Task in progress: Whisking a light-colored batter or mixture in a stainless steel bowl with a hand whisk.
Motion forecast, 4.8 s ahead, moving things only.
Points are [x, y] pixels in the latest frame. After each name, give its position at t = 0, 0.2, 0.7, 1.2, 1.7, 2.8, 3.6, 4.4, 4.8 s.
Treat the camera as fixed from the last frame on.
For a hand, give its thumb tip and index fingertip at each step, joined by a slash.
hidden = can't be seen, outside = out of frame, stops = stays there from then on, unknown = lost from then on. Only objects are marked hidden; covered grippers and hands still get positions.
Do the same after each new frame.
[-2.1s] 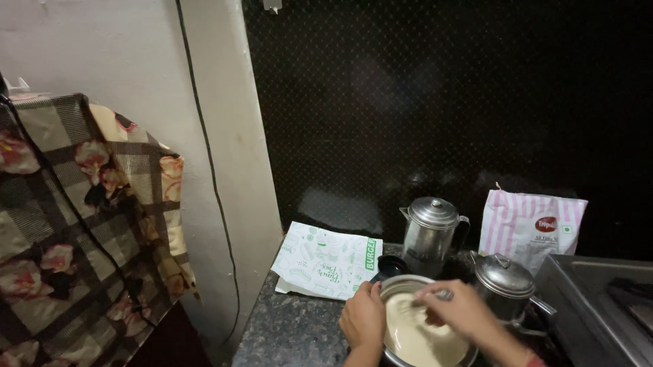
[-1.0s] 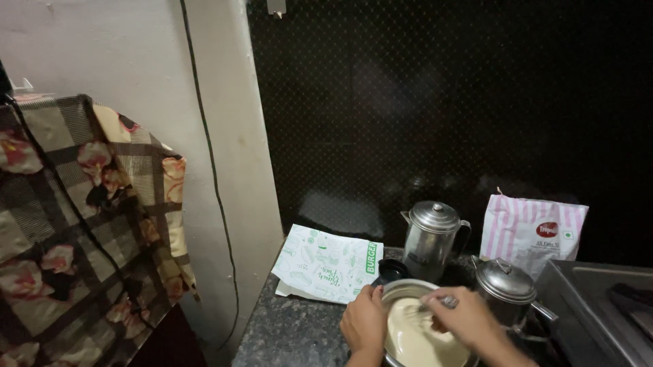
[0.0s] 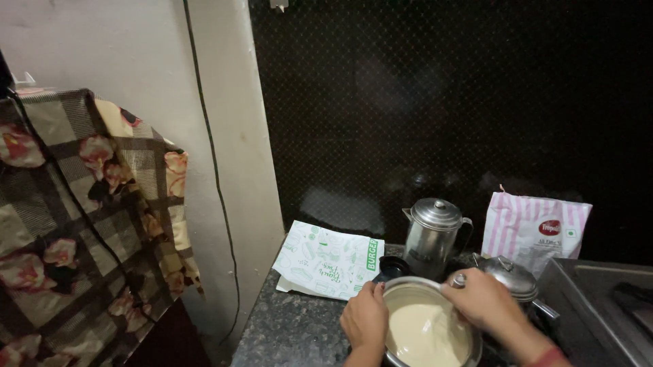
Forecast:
steel wire hand whisk: [450, 304] [417, 319] [417, 318] [417, 316] [437, 294] [455, 305] [456, 309] [425, 302] [431, 325]
right hand: [446, 297]/[461, 297] [415, 309]/[411, 313] [416, 305]/[413, 310] [416, 306]/[414, 310] [436, 282]/[438, 286] [457, 298]/[454, 301] [450, 300]/[454, 305] [429, 292]/[424, 299] [432, 299]/[449, 294]

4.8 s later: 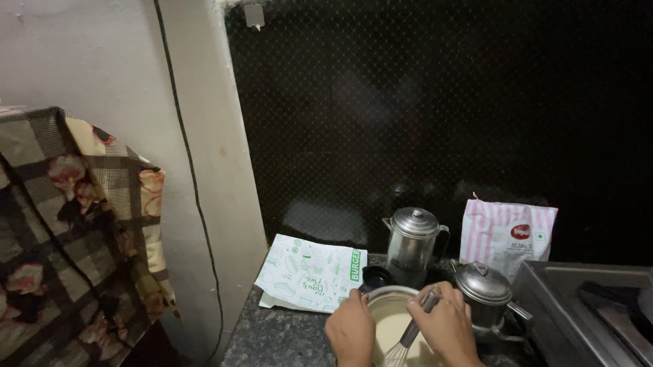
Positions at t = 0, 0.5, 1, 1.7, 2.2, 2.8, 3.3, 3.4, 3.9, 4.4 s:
steel wire hand whisk: [411, 330] [410, 327] [409, 326] [407, 331] [413, 312] [408, 309] [437, 314] [424, 307] [432, 322] [455, 244]
left hand: [364, 297]/[356, 302] [380, 298]/[372, 273] [382, 301]/[374, 281] [359, 294]/[354, 304] [360, 297]/[355, 305] [358, 298]/[355, 304] stops
right hand: [411, 304]/[428, 299] [410, 302]/[415, 291] [408, 301]/[414, 289] [409, 306]/[420, 314] [410, 312]/[411, 312] [405, 309]/[408, 309] [434, 311]/[440, 315] [418, 299]/[419, 308] [436, 302]/[431, 319] [461, 215]/[446, 238]

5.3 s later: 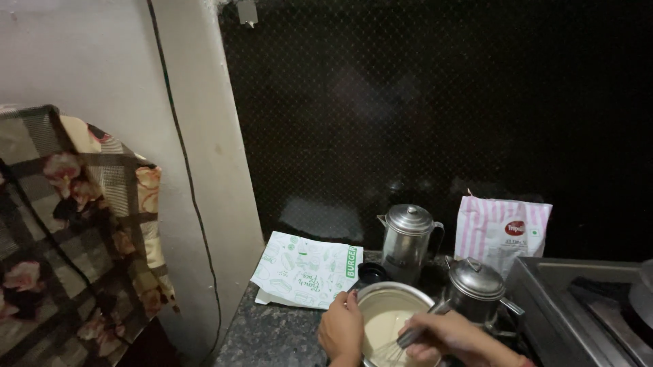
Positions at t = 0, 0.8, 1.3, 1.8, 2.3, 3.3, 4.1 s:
steel wire hand whisk: [411, 335] [452, 234] [419, 327] [422, 316] [420, 308] [414, 307] [423, 318]
right hand: [412, 323]/[407, 336] [466, 213]/[448, 230] [419, 314]/[413, 328] [424, 308]/[419, 316] [424, 299]/[414, 307] [423, 291]/[411, 303] [425, 308]/[417, 314]

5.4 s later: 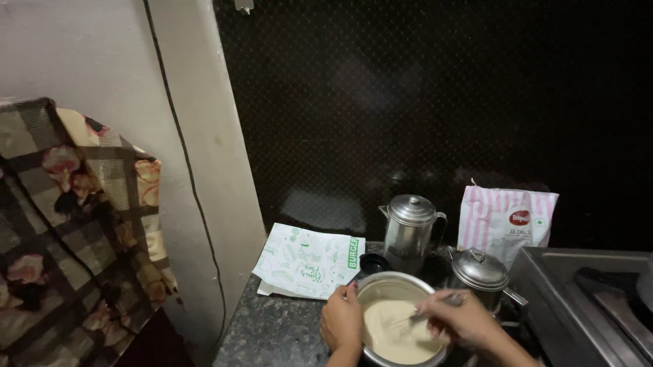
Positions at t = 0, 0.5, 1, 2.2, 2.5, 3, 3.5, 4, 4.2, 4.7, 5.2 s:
steel wire hand whisk: [419, 316] [421, 311] [428, 314] [427, 305] [421, 317] [429, 314] [429, 317] [433, 316] [432, 305] [430, 307] [424, 304]
right hand: [426, 304]/[420, 309] [431, 306]/[424, 307] [438, 303]/[430, 309] [440, 302]/[435, 305] [433, 312]/[424, 311] [442, 304]/[431, 308] [443, 303]/[434, 310] [448, 303]/[439, 309] [455, 298]/[440, 297] [449, 297]/[436, 300] [440, 293]/[431, 300]

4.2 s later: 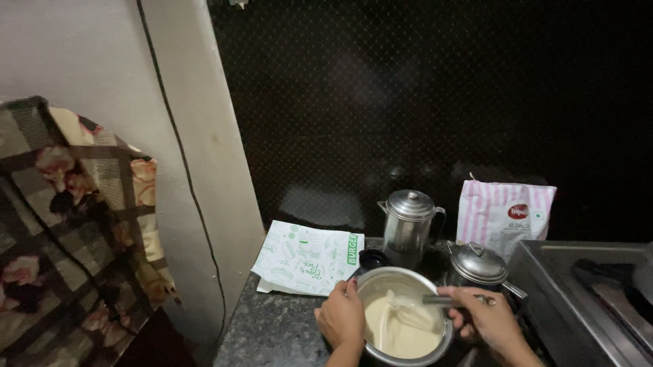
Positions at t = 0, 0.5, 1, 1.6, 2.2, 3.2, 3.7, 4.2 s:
steel wire hand whisk: [435, 300] [432, 301] [427, 298] [429, 325] [444, 297] [424, 293] [423, 304] [428, 300]
right hand: [457, 292]/[442, 291] [451, 291]/[438, 295] [442, 287]/[434, 294] [444, 304]/[433, 313] [469, 286]/[451, 287] [444, 283]/[432, 286] [437, 290]/[425, 298] [443, 282]/[435, 292]

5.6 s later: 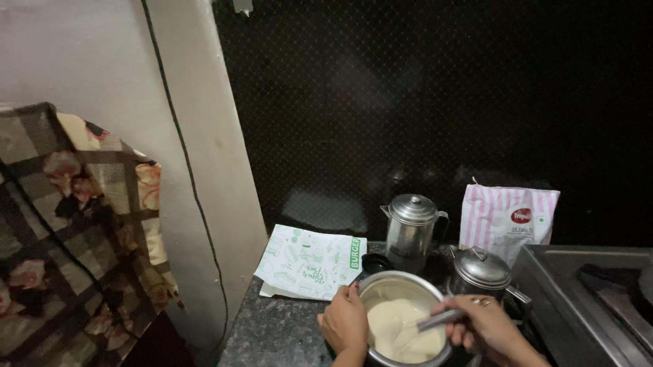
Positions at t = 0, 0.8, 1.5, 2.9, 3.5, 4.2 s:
steel wire hand whisk: [434, 321] [395, 309] [437, 314] [403, 334] [403, 329] [467, 256]
right hand: [455, 299]/[438, 311] [400, 295]/[398, 306] [426, 300]/[430, 306] [411, 320]/[402, 327] [416, 308]/[406, 319] [493, 236]/[470, 245]

